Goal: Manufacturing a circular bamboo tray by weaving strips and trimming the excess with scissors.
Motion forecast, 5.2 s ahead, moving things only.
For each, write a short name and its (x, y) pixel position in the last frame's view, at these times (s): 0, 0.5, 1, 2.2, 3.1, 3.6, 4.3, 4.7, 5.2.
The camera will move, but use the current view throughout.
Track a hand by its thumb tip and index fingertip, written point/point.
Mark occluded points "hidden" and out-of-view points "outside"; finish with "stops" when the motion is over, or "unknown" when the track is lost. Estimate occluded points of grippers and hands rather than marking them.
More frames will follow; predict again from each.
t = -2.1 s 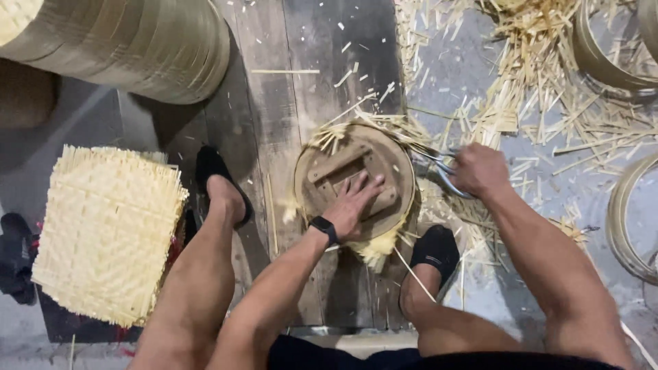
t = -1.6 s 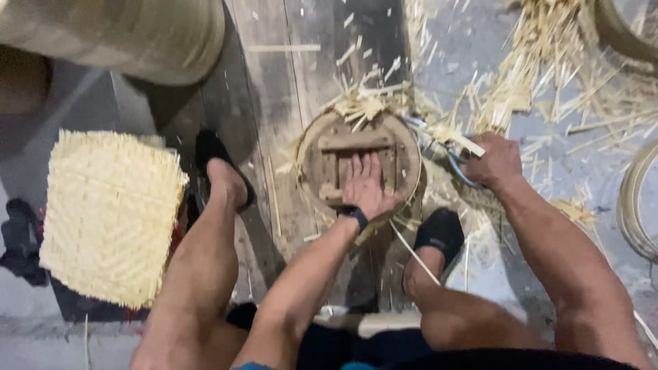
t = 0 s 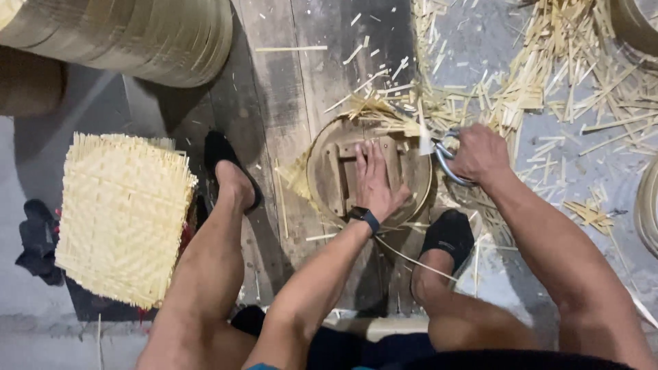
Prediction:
metal scissors: (440, 150) (452, 151) (449, 150) (457, 156) (457, 142) (512, 119) stops
round woven bamboo tray: (368, 173) (363, 173) (361, 174) (365, 175) (361, 180) (373, 181) (363, 180) (380, 173) (381, 164)
left hand: (405, 186)/(372, 141) (384, 208)/(382, 153) (371, 215)/(389, 171) (369, 208)/(380, 175) (341, 227)/(376, 193) (390, 119)/(383, 121) (319, 147)/(313, 152) (322, 168)/(318, 169) (346, 209)/(345, 208)
right hand: (441, 155)/(462, 145) (453, 157)/(466, 138) (449, 158)/(472, 143) (477, 156)/(480, 145) (461, 145)/(483, 145) (423, 172)/(430, 169) (418, 196)/(423, 194) (439, 179)/(446, 173) (433, 186)/(437, 191)

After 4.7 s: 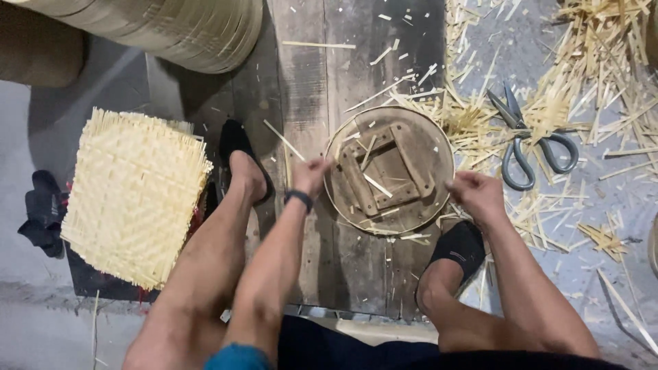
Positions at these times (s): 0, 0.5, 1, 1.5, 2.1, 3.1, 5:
round wooden mold: (389, 170) (390, 161) (424, 130) (447, 175) (393, 158) stops
round woven bamboo tray: (389, 171) (391, 162) (417, 105) (332, 90) (384, 130) outside outside
left hand: (331, 161)/(326, 161) (351, 204)/(349, 203) (374, 173)/(365, 143) (248, 78)/(268, 112) (402, 139)/(391, 140) (47, 13)/outside outside
right hand: (448, 182)/(455, 177) (441, 189)/(444, 195) (461, 122)/(424, 109) (486, 162)/(457, 150) (446, 207)/(450, 213) (452, 208)/(457, 209) unknown

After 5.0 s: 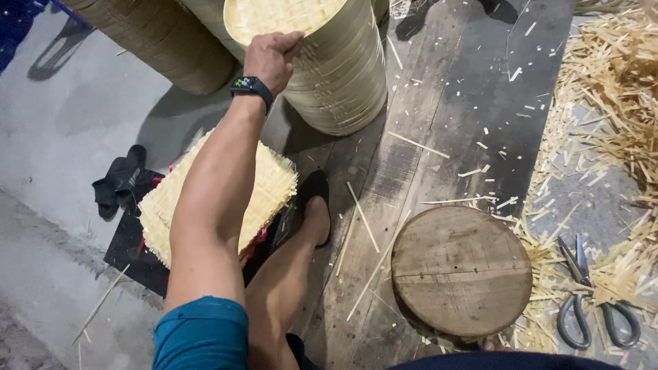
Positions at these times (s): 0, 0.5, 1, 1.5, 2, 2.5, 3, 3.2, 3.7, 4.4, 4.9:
round woven bamboo tray: (285, 14) (290, 14) (276, 43) hidden hidden hidden hidden hidden hidden hidden hidden
square woven bamboo mat: (216, 200) (216, 200) (215, 202) (229, 190) (173, 156) (433, 192) (462, 270) (465, 272) (498, 277) (460, 275) (441, 274)
left hand: (288, 47)/(299, 33) (292, 53)/(298, 42) (247, 243)/(231, 236) (226, 202)/(223, 201) (112, 182)/(109, 181) (353, 273)/(364, 261) (399, 262)/(388, 250) (398, 253)/(385, 254) (452, 318)/(455, 309) (394, 263)/(385, 253) (382, 263)/(370, 254)

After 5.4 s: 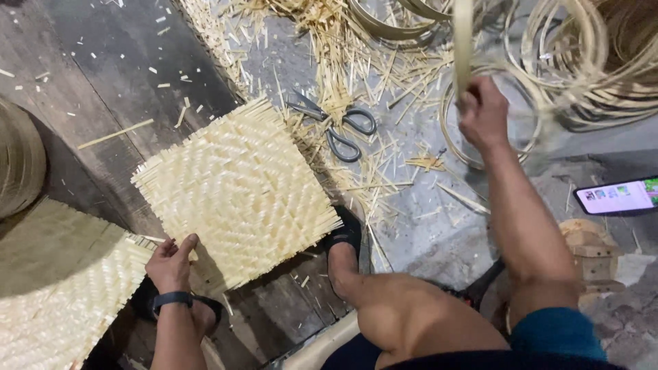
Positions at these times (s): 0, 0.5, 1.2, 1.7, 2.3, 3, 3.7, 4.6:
square woven bamboo mat: (236, 195) (234, 188) (240, 178) stops
thin bamboo hoop: (464, 46) (489, 35) (250, 118) (282, 183) (287, 212) (232, 140) (294, 211) (264, 173)
left hand: (192, 235)/(177, 239) (191, 231)/(172, 234) (138, 160)/(164, 158) (153, 170)/(185, 165) (186, 159)/(207, 187) (121, 198)/(149, 213) (196, 168)/(214, 197) (149, 181)/(171, 208)
right hand: (468, 96)/(467, 87) (510, 35)/(498, 41) (322, 36)/(318, 76) (277, 95)/(290, 106) (209, 149)/(269, 134) (290, 67)/(310, 86) (213, 164)/(273, 144) (274, 75)/(287, 84)

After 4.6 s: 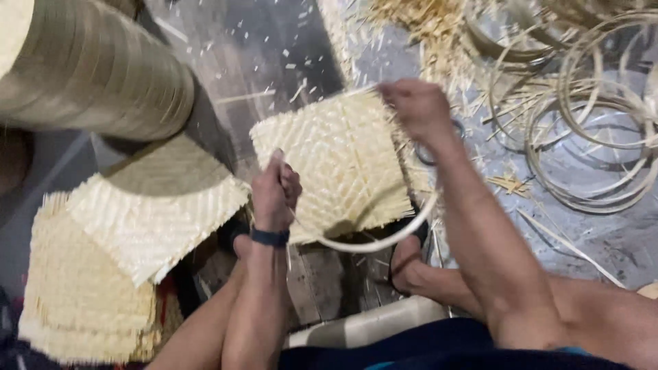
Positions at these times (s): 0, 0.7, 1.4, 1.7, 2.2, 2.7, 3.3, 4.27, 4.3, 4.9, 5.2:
square woven bamboo mat: (331, 164) (331, 164) (331, 164) (331, 164) (331, 164) (331, 164) (331, 164) (328, 159) (327, 154) (333, 178) (343, 192)
thin bamboo hoop: (360, 168) (394, 198) (326, 153) (326, 140) (323, 141) (335, 163) (338, 164) (342, 170) (342, 164) (337, 181) (346, 197)
left hand: (271, 153)/(279, 178) (313, 131)/(329, 145) (250, 148)/(274, 152) (221, 141)/(245, 144) (255, 162)/(256, 154) (280, 179)/(274, 169) (286, 181)/(280, 178) (321, 124)/(319, 114) (320, 117)/(319, 109) (323, 122)/(325, 131) (324, 131)/(323, 135)
right hand: (390, 88)/(397, 99) (337, 140)/(361, 121) (370, 87)/(376, 84) (414, 91)/(392, 100) (384, 126)/(386, 116) (386, 145)/(391, 141) (391, 151)/(395, 148) (319, 236)/(315, 200) (320, 233)/(314, 199) (335, 126)/(333, 123) (360, 143)/(360, 137)

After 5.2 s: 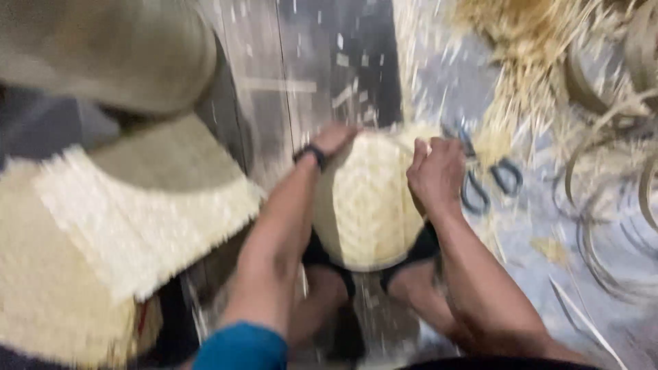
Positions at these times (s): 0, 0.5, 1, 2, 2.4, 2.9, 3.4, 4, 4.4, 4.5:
metal scissors: (477, 166) (477, 166) (477, 166) (477, 166) (477, 166) (472, 186) (460, 183) (445, 170) (441, 170) (439, 165)
round wooden mold: hidden hidden hidden (374, 175) (376, 181) (358, 184) (358, 186) (357, 191) (355, 191) (356, 186)
square woven bamboo mat: (372, 197) (368, 179) (357, 185) (369, 197) (376, 186) (361, 186) (361, 188) (358, 194) (355, 193) (356, 188)
thin bamboo hoop: (372, 200) (368, 180) (357, 188) (369, 194) (375, 185) (359, 186) (358, 188) (357, 193) (355, 193) (356, 188)
left hand: (362, 117)/(356, 117) (331, 124)/(327, 127) (270, 142)/(282, 144) (247, 148)/(273, 136) (328, 156)/(307, 146) (397, 191)/(376, 153) (391, 206)/(384, 158) (372, 225)/(394, 180) (398, 197)/(357, 171) (397, 199)/(359, 171)
right hand: (407, 148)/(408, 139) (411, 124)/(413, 147) (437, 144)/(434, 153) (471, 159)/(445, 166) (462, 175)/(474, 168) (456, 212)/(465, 202) (439, 189)/(460, 184) (431, 176)/(449, 164) stops

